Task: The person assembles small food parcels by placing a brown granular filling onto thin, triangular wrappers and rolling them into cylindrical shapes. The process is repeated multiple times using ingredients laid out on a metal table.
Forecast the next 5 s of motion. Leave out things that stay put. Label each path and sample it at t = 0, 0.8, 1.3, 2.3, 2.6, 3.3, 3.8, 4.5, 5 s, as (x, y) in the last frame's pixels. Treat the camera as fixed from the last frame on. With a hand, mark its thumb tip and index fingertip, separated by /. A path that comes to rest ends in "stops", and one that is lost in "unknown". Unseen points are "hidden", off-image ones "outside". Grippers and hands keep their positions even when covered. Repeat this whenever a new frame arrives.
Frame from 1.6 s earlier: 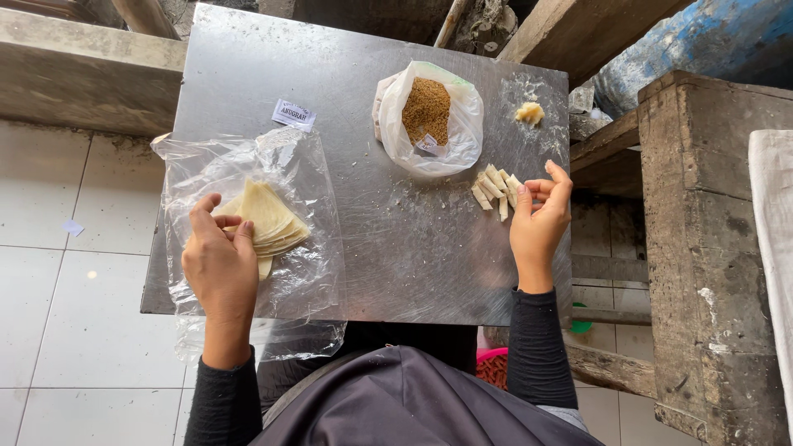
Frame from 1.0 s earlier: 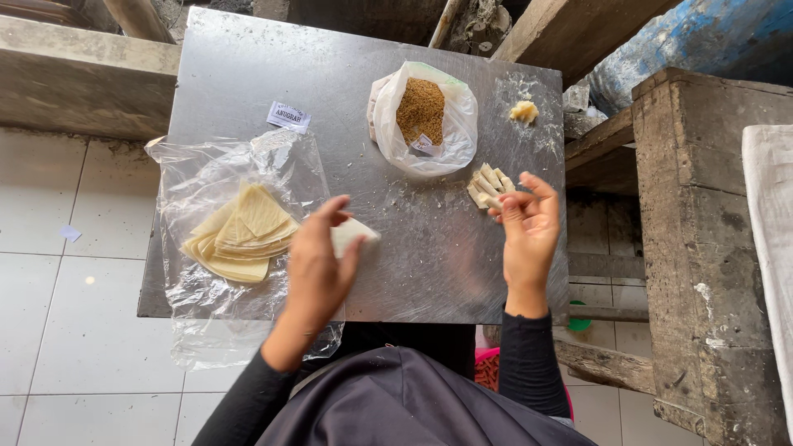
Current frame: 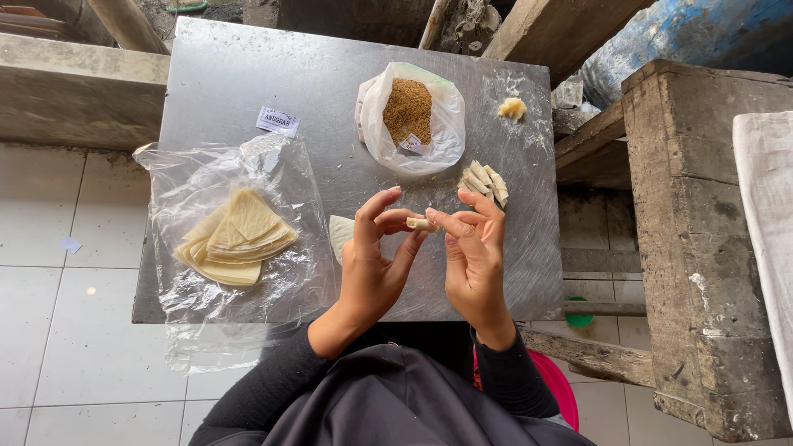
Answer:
small rolled pastry parcel: (419, 223) (464, 206) hidden hidden hidden hidden hidden hidden hidden
small rolled pastry parcel: hidden hidden (497, 178) (483, 177) (483, 168) (473, 165) (477, 163) (487, 173) (485, 175)
left hand: (422, 235)/(392, 191) (468, 217)/(458, 172) (488, 207)/(482, 161) (473, 180)/(465, 149) (475, 179)/(460, 142) (472, 173)/(453, 138) (468, 170)/(446, 136) (473, 178)/(452, 141) (473, 177)/(450, 139)
right hand: (446, 230)/(430, 214) (499, 203)/(524, 164) (498, 191)/(521, 162) (495, 185)/(517, 165) (499, 187)/(500, 164) (487, 189)/(481, 160) (507, 186)/(500, 166) (514, 186)/(502, 167) (502, 184)/(517, 153)

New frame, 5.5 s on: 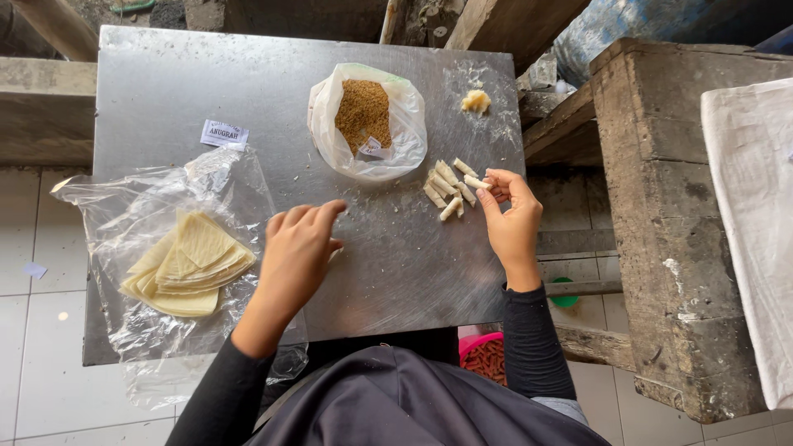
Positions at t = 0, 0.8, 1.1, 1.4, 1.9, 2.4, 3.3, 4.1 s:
thin triangular pastry wrapper: (335, 244) (379, 228) (363, 228) (338, 242) (373, 221) (368, 229) (369, 235) (369, 235)
left hand: (340, 243)/(339, 202) (381, 226)/(358, 188) (371, 228)/(346, 190) (339, 216)/(350, 181) (357, 226)/(348, 205) (356, 246)/(334, 210) stops
right hand: (480, 187)/(489, 169) (420, 223)/(439, 182) (390, 229)/(402, 189) (399, 220)/(412, 187) (392, 225)/(412, 189) (395, 225)/(404, 196) (401, 227)/(368, 200) (400, 220)/(374, 206)

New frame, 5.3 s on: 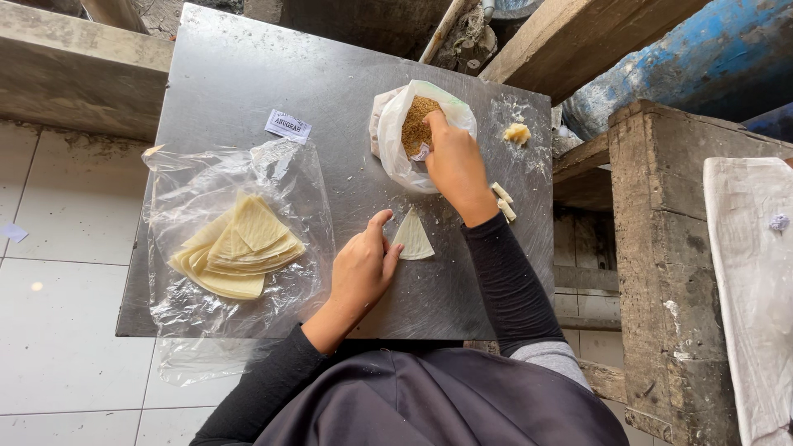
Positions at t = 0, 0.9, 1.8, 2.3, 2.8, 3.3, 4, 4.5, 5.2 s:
small printed paper scoop: (423, 152) (440, 157) (421, 246) (422, 249) (437, 147) (422, 154) stops
left hand: (399, 247)/(387, 212) (396, 248)/(384, 210) (398, 244)/(390, 209) (398, 246)/(392, 210) (403, 248)/(405, 214) (404, 250)/(404, 213) (397, 254)/(403, 220) (398, 253)/(416, 231) (407, 245)/(413, 218)
right hand: (436, 146)/(429, 120) (451, 168)/(462, 142) (429, 237)/(418, 220) (430, 233)/(425, 221) (450, 148)/(454, 130) (438, 234)/(445, 215) (416, 248)/(420, 223) (427, 251)/(428, 214) (418, 242)/(428, 209)

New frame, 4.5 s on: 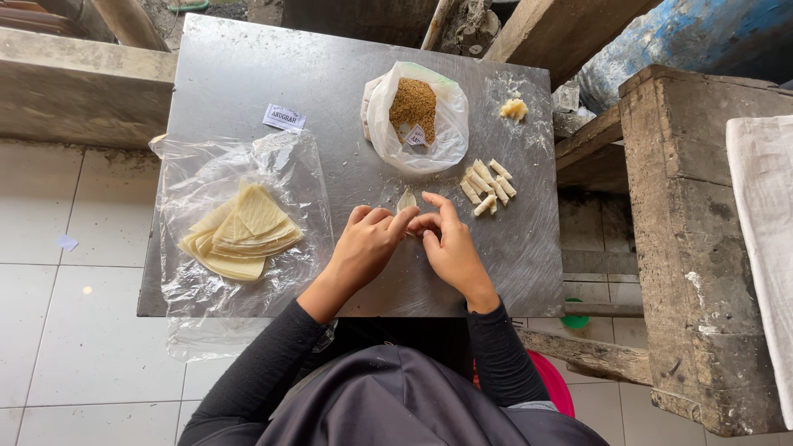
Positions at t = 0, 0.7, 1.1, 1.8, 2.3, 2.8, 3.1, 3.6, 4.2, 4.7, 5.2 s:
left hand: (396, 233)/(412, 208) (405, 224)/(408, 197) (399, 209)/(406, 185) (401, 211)/(394, 180) (402, 210)/(403, 187) (405, 217)/(408, 198) (405, 210)/(397, 188) (403, 211)/(407, 192) (401, 202)/(402, 183) (399, 200)/(402, 179) (399, 201)/(396, 174)
right hand: (426, 230)/(424, 193) (416, 221)/(423, 188) (409, 208)/(409, 184) (411, 208)/(416, 181) (409, 211)/(414, 185) (412, 225)/(423, 181) (414, 213)/(421, 184) (413, 215)/(413, 185) (413, 204)/(421, 174) stops

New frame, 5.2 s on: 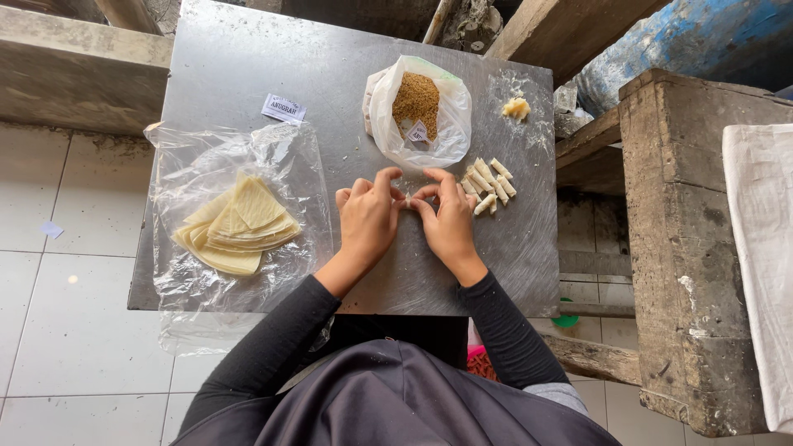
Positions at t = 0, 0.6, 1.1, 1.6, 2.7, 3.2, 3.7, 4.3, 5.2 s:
thin triangular pastry wrapper: (408, 199) (411, 205) (413, 205) (410, 206) (384, 175) (394, 180) (397, 181) (500, 161) hidden
left hand: (401, 200)/(399, 172) (399, 201)/(402, 180) (401, 203)/(404, 181) (402, 206)/(392, 173) (374, 184)/(346, 149) (384, 186)/(352, 154) (385, 187)/(354, 153) (254, 175)/(220, 147) (229, 200)/(213, 174)
right hand: (414, 199)/(426, 172) (436, 200)/(408, 189) (427, 198)/(419, 181) (416, 202)/(434, 173) (427, 206)/(398, 190) (432, 197)/(396, 180) (439, 201)/(412, 182) (511, 162)/(523, 146) (538, 148)/(524, 122)

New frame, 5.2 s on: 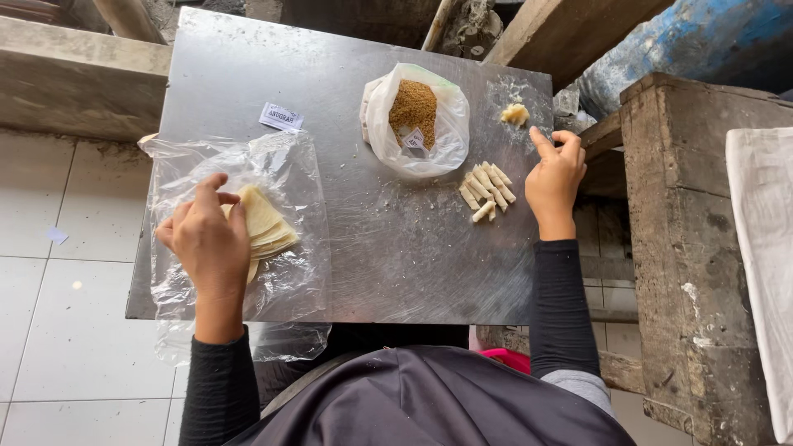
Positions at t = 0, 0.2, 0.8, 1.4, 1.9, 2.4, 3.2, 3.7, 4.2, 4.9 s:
small printed paper scoop: (413, 139) (413, 139) (413, 139) (413, 139) (413, 139) (413, 139) (417, 126) (420, 119) (427, 152) (438, 208)
thin triangular pastry wrapper: (253, 211) (261, 206) (398, 231) (408, 232) stops
left hand: (237, 203)/(222, 178) (247, 195)/(240, 173) (388, 216)/(393, 203) (400, 228)/(389, 195) (393, 230)/(383, 194) (386, 231)/(376, 198) (390, 238)/(374, 202) stops
right hand: (546, 157)/(532, 131) (543, 151)/(526, 128) (550, 157)/(537, 134) (445, 215)/(419, 201) (428, 216)/(403, 201) (425, 218)/(399, 207) (424, 143)/(431, 117) (430, 125)/(429, 97) (424, 115)/(423, 88) (448, 208)/(449, 188)

